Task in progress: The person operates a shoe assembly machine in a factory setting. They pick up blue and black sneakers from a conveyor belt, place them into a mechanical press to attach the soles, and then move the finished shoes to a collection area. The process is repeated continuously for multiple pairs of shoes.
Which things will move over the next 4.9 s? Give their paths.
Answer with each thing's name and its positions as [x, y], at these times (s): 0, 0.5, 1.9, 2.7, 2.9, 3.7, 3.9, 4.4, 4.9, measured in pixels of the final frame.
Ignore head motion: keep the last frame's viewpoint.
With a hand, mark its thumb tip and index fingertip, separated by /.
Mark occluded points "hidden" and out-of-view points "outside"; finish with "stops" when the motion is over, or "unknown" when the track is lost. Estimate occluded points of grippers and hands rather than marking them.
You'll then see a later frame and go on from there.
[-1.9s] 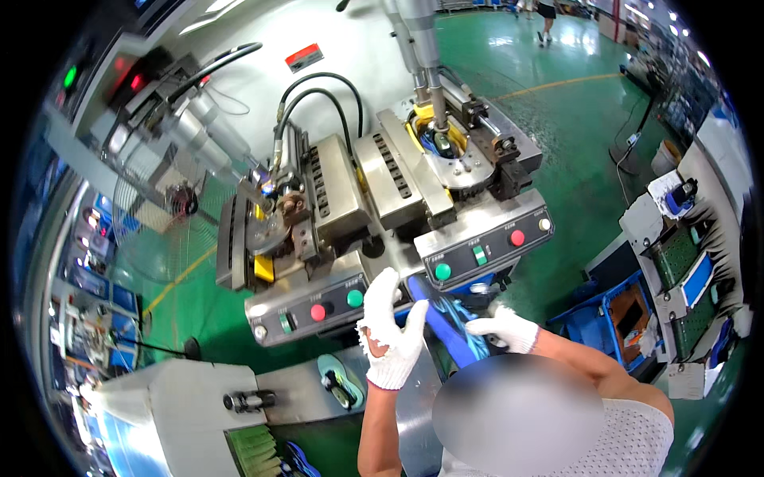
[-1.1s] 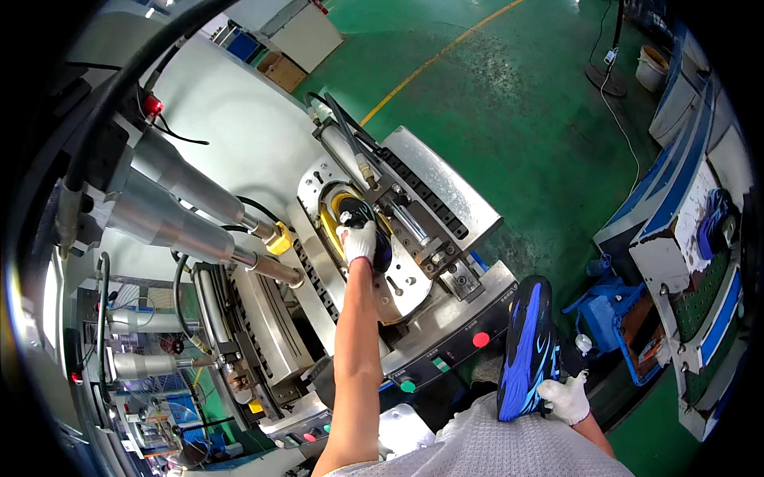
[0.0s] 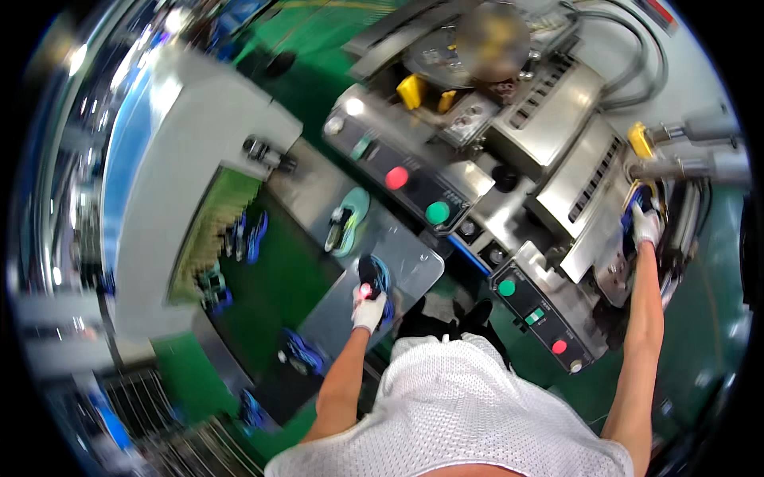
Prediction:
blue and black sneaker: [375, 287] [369, 287] [510, 466] outside outside hidden hidden hidden hidden
blue and black sneaker: [640, 212] hidden hidden hidden hidden hidden hidden hidden [666, 208]
blue and black sneaker: [303, 354] [303, 354] [511, 439] outside outside hidden hidden hidden hidden
blue and black sneaker: [255, 236] [255, 236] [255, 236] [255, 236] [255, 236] [265, 248] [284, 270] [350, 313] [508, 254]
left hand: [380, 295]/[360, 286] [390, 308]/[368, 295] [493, 424]/[515, 410] outside [494, 360]/[489, 350] [273, 258]/[263, 252] [289, 276]/[277, 266] [339, 309]/[344, 286] [403, 148]/[406, 120]
right hand: [632, 201]/[640, 205] [515, 280]/[522, 249] [495, 472]/[495, 462] outside [522, 415]/[537, 407] [491, 369]/[508, 360] [464, 338]/[478, 321] [369, 304]/[358, 309] [523, 300]/[503, 235]

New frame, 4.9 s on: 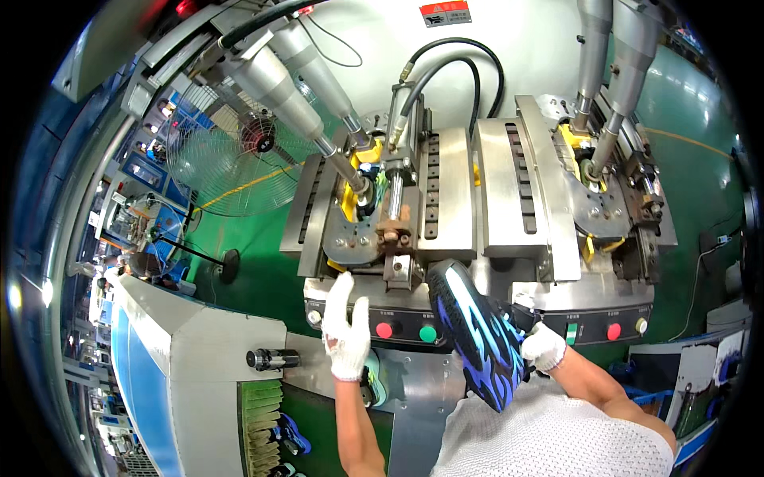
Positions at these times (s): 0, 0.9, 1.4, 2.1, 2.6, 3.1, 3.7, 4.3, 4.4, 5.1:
blue and black sneaker: [480, 334] [511, 300] [376, 230] [401, 177] [353, 213] [353, 213] hidden hidden hidden hidden
mint green and black sneaker: [369, 188] [374, 194] [328, 306] [342, 416] [341, 371] [343, 378] stops
blue and black sneaker: outside outside outside outside outside outside outside [387, 437] [410, 427] [614, 346]
left hand: [361, 305]/[348, 282] [374, 190]/[356, 185] [331, 324]/[307, 317] [350, 419]/[337, 423] [355, 380]/[333, 376] [401, 470]/outside outside [406, 452]/[400, 447] [429, 445]/[423, 435] [574, 222]/[552, 198]
right hand: [515, 355]/[471, 320] [527, 342]/[519, 316] [393, 232]/[397, 229] [381, 176]/[385, 172] [445, 350]/[425, 321] [449, 378]/[424, 357] [522, 399]/[527, 376] [418, 449]/[406, 430] [437, 439]/[437, 419] [623, 370]/[618, 350]

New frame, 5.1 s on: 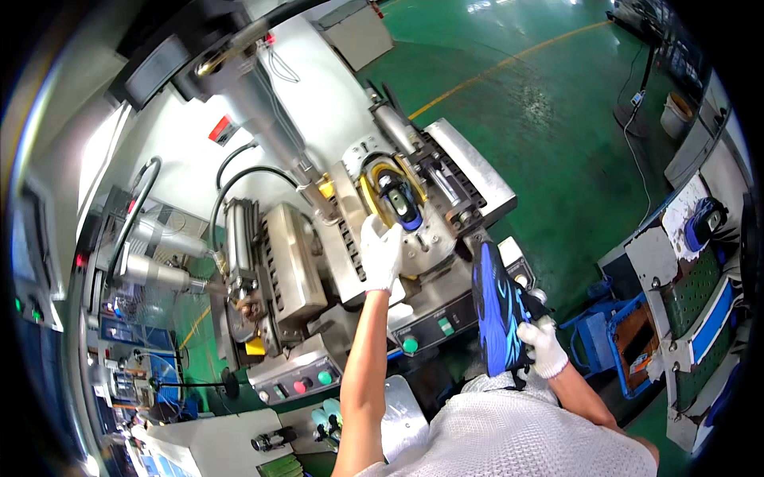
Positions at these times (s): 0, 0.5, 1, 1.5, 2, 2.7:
blue and black sneaker: [399, 199] [402, 200] [386, 319] [406, 428] [406, 404] [430, 390]
blue and black sneaker: [500, 310] [529, 307] [412, 196] [396, 186] [395, 178] hidden
left hand: [398, 225]/[375, 217] [399, 194]/[384, 191] [374, 340]/[353, 320] [407, 436]/[386, 434] [412, 412]/[391, 411] [319, 476]/outside
right hand: [520, 330]/[515, 309] [538, 336]/[543, 319] [410, 192]/[423, 188] [393, 197]/[404, 183] [395, 195]/[397, 167] [468, 363]/[461, 329]

